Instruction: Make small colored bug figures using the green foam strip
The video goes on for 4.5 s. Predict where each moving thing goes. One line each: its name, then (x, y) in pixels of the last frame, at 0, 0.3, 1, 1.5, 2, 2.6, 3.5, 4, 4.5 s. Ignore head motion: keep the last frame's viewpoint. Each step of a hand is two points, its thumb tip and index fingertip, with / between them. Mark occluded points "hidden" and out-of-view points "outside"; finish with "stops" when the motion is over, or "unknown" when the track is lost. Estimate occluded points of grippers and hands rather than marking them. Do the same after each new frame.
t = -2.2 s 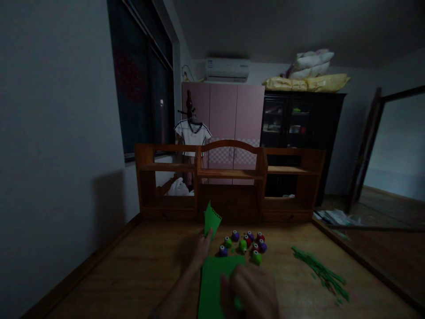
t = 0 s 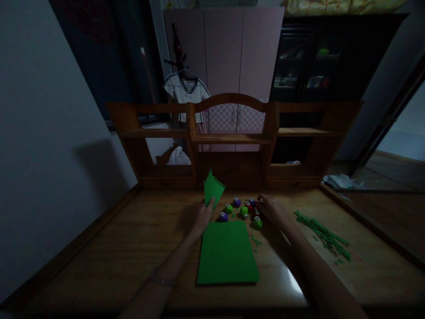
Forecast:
purple craft punch: hidden hidden hidden hidden hidden hidden (259, 205) (261, 199) (262, 193)
right hand: (258, 203)/(259, 203) (257, 203)/(257, 198) (256, 202)/(256, 198) (258, 203)/(258, 195) (259, 202)/(261, 207) (260, 207)/(257, 206) (262, 208)/(256, 206) (263, 205)/(256, 202) (266, 197)/(260, 187)

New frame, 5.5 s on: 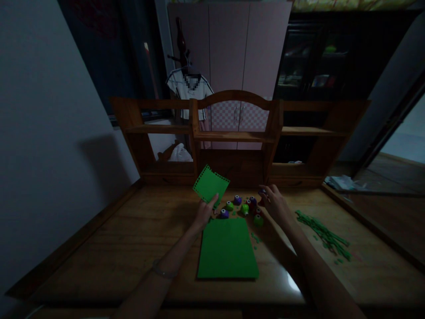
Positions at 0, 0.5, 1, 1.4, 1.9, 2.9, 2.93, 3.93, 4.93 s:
small green sheet with punched edges: (212, 185) (212, 184) (208, 184) (199, 182) (202, 182) (214, 188) (217, 189) (222, 190) (224, 189)
purple craft punch: (263, 191) (264, 191) (275, 187) (272, 189) (261, 198) (264, 187) (264, 186) (237, 202) (236, 196)
right hand: (263, 195)/(259, 187) (264, 193)/(259, 186) (277, 186)/(277, 183) (274, 188)/(273, 187) (257, 199)/(258, 198) (263, 187)/(262, 184) (261, 187)/(260, 184) (234, 202)/(234, 198) (235, 200)/(235, 195)

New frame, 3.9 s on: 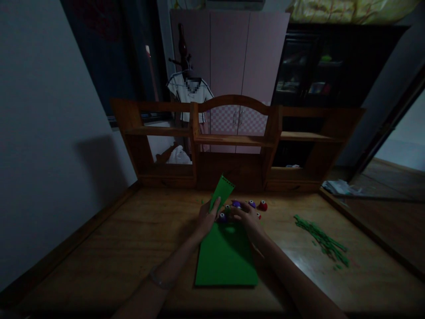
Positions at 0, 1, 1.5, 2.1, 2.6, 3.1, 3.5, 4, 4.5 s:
left hand: (220, 200)/(220, 209) (223, 201)/(225, 201) (223, 201)/(225, 200) (223, 202)/(225, 201) (225, 204)/(226, 207) (224, 206)/(226, 208) stops

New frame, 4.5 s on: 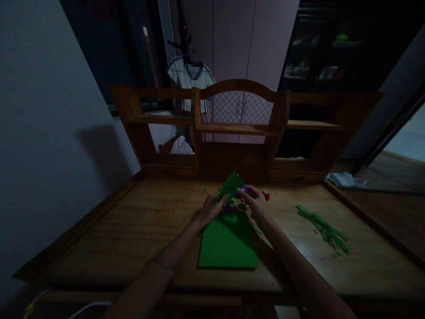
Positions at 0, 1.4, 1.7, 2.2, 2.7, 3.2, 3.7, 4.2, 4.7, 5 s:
purple craft punch: (243, 191) (239, 193) (240, 193) (241, 192) (241, 191) (241, 191) (241, 192) (242, 194) (235, 195) (236, 194)
right hand: (241, 191)/(241, 190) (236, 195)/(239, 197) (237, 193)/(238, 195) (238, 193)/(239, 193) (238, 193)/(238, 194) (237, 193)/(238, 193) (237, 193)/(238, 194) (239, 194)/(241, 195) (233, 197)/(233, 197) (235, 195)/(234, 196)

